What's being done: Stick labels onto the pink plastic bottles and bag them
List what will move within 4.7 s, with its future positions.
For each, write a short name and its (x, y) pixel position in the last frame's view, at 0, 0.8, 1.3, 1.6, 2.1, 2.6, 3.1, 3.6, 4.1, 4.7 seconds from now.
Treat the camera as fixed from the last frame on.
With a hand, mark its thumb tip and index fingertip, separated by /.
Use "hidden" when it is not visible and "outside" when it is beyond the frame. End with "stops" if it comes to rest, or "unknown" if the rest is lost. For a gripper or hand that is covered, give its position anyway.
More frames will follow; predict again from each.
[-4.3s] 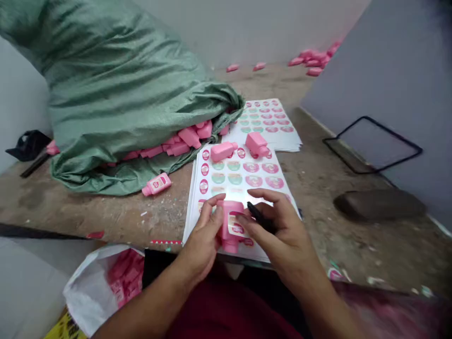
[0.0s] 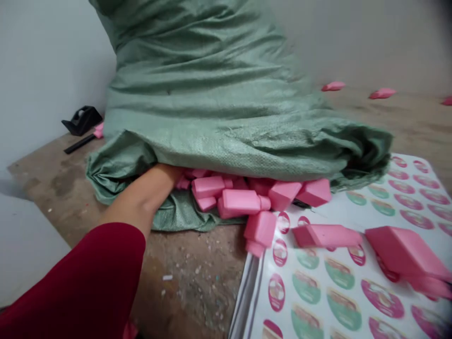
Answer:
pink plastic bottle: hidden (224, 281) outside outside outside outside outside outside outside outside

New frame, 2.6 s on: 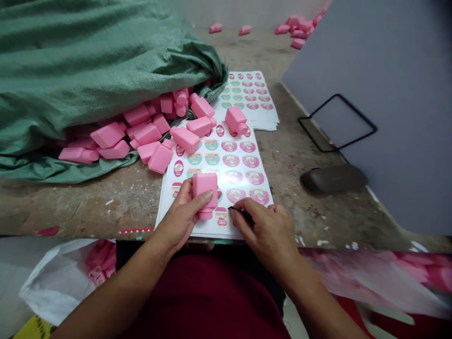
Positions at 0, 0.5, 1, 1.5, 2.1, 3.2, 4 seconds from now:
pink plastic bottle: (205, 194) (202, 192) (206, 196) (216, 206) (215, 211) hidden hidden
pink plastic bottle: (160, 158) (160, 158) (160, 158) (160, 158) (160, 158) (163, 158) (225, 187)
black pen-like tool: (242, 214) (243, 215) hidden hidden hidden (259, 192) (261, 217)
pink and cream label: (221, 218) (221, 218) (230, 213) (221, 206) (218, 209) hidden hidden
left hand: (215, 191)/(208, 181) (205, 181)/(203, 178) (211, 186)/(206, 179) (200, 181)/(215, 180) (224, 204)/(218, 192) (178, 168)/(166, 142) (240, 192)/(223, 178)
right hand: (236, 208)/(235, 213) (235, 209)/(236, 213) (241, 201)/(251, 211) (231, 194)/(241, 205) (235, 189)/(240, 193) (257, 195)/(254, 195) (253, 212)/(252, 215)

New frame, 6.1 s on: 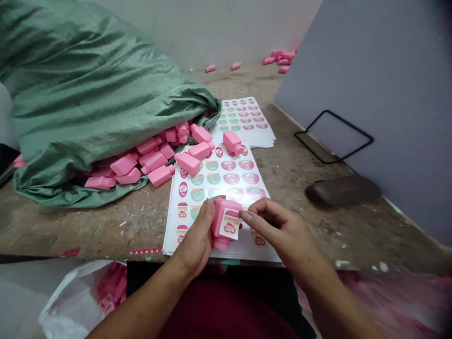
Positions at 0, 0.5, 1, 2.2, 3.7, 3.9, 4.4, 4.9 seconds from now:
pink plastic bottle: (226, 222) (225, 227) (97, 302) hidden hidden hidden hidden hidden
pink plastic bottle: (160, 175) (160, 175) (160, 175) (230, 219) (236, 214) (229, 210) (237, 220) (242, 229)
black pen-like tool: hidden (266, 216) hidden (289, 240) (279, 235) (277, 234) (283, 209) (281, 213)
pink and cream label: (259, 239) (259, 239) (259, 239) (259, 239) (259, 239) (259, 239) (262, 236) (247, 230)
left hand: (211, 196)/(227, 198) (233, 213)/(227, 209) (105, 306)/(109, 257) (247, 217)/(230, 195) (250, 221)/(242, 211) (233, 199)/(233, 198) (235, 202)/(238, 201) (232, 201)/(242, 203)
right hand: (240, 211)/(250, 223) (245, 206)/(251, 213) (250, 215)/(252, 218) (276, 234)/(273, 235) (269, 228)/(270, 233) (264, 227)/(271, 234) (274, 223)/(281, 233) (260, 218)/(268, 229)

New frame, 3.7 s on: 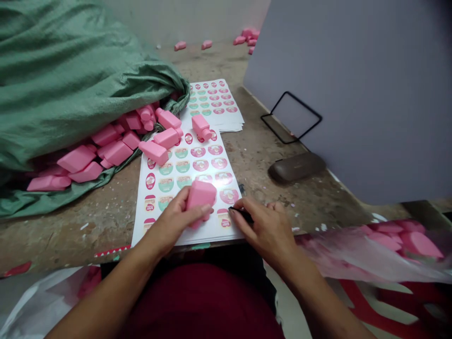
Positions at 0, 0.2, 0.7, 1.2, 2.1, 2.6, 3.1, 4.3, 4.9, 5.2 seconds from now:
pink plastic bottle: (201, 201) (195, 197) (201, 206) (205, 214) (161, 237) hidden hidden hidden hidden hidden
pink plastic bottle: (77, 158) (77, 158) (77, 158) (77, 158) (77, 158) (73, 163) hidden (220, 240) (219, 230) (202, 202)
black pen-like tool: (242, 214) (241, 213) (241, 189) (240, 194) (236, 203) (249, 201) (259, 200) (250, 220) stops
pink and cream label: (225, 218) (225, 218) (223, 218) (209, 215) (163, 241) hidden hidden hidden hidden hidden
left hand: (212, 205)/(208, 196) (196, 185)/(200, 185) (196, 188)/(202, 187) (191, 188)/(206, 189) (163, 236)/(166, 223) (80, 168)/(67, 157) unknown
right hand: (233, 209)/(235, 213) (229, 209)/(236, 214) (232, 204)/(240, 213) (220, 201)/(229, 211) (215, 202)/(224, 198) unknown

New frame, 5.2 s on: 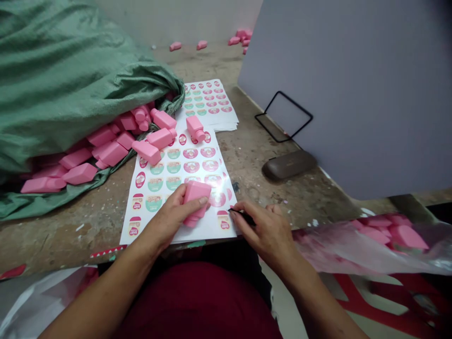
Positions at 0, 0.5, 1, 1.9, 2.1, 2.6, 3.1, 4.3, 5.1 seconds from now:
pink plastic bottle: (196, 201) (194, 201) (194, 202) (189, 211) (188, 209) (186, 215) (30, 321) hidden hidden
pink plastic bottle: (147, 152) (147, 152) (147, 152) (147, 152) (147, 152) (147, 152) (147, 152) (145, 188) (137, 189)
black pen-like tool: (244, 216) (242, 228) (279, 225) (220, 198) (219, 197) (221, 199) (222, 194) (185, 212) (170, 216)
pink and cream label: (224, 221) (224, 221) (247, 230) (199, 206) (199, 206) (193, 208) hidden hidden hidden
left hand: (210, 197)/(204, 194) (209, 195)/(204, 193) (207, 196)/(203, 192) (179, 184)/(197, 185) (193, 193)/(197, 188) (206, 213)/(196, 194) (74, 317)/(96, 257) (149, 186)/(148, 178) (132, 179)/(142, 173)
right hand: (235, 212)/(233, 213) (232, 225)/(226, 212) (248, 226)/(251, 221) (204, 197)/(213, 184) (203, 197)/(211, 184) (202, 198)/(207, 180) (204, 193)/(210, 182) (180, 211)/(180, 209) (164, 214)/(167, 215)

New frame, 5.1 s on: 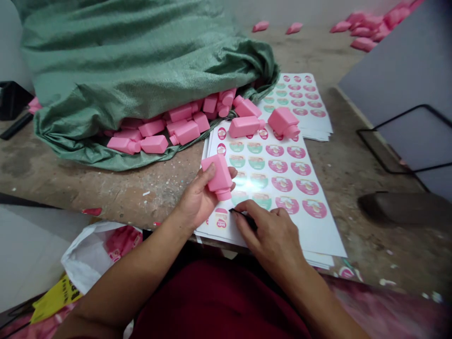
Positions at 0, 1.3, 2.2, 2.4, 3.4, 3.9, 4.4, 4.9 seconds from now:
pink plastic bottle: (218, 176) (223, 178) (250, 210) (249, 211) hidden hidden hidden hidden
pink plastic bottle: (154, 144) (154, 144) (154, 144) (154, 144) (154, 144) (206, 153) (215, 162) (214, 161)
black pen-like tool: (244, 217) hidden hidden hidden (255, 196) (243, 189) stops
pink and cream label: (221, 218) (243, 230) (257, 209) (257, 211) hidden hidden hidden hidden
left hand: (216, 164)/(222, 159) (229, 170)/(227, 166) (250, 185)/(248, 179) (261, 201)/(248, 182) (152, 154)/(161, 140) (211, 148)/(210, 142) (221, 155)/(222, 151) (220, 155)/(223, 150)
right hand: (239, 212)/(237, 213) (248, 215)/(257, 225) (265, 198)/(255, 186) (266, 197)/(257, 187) (255, 199)/(250, 194) (235, 186)/(236, 190) (235, 186)/(236, 190) (231, 186)/(233, 190)

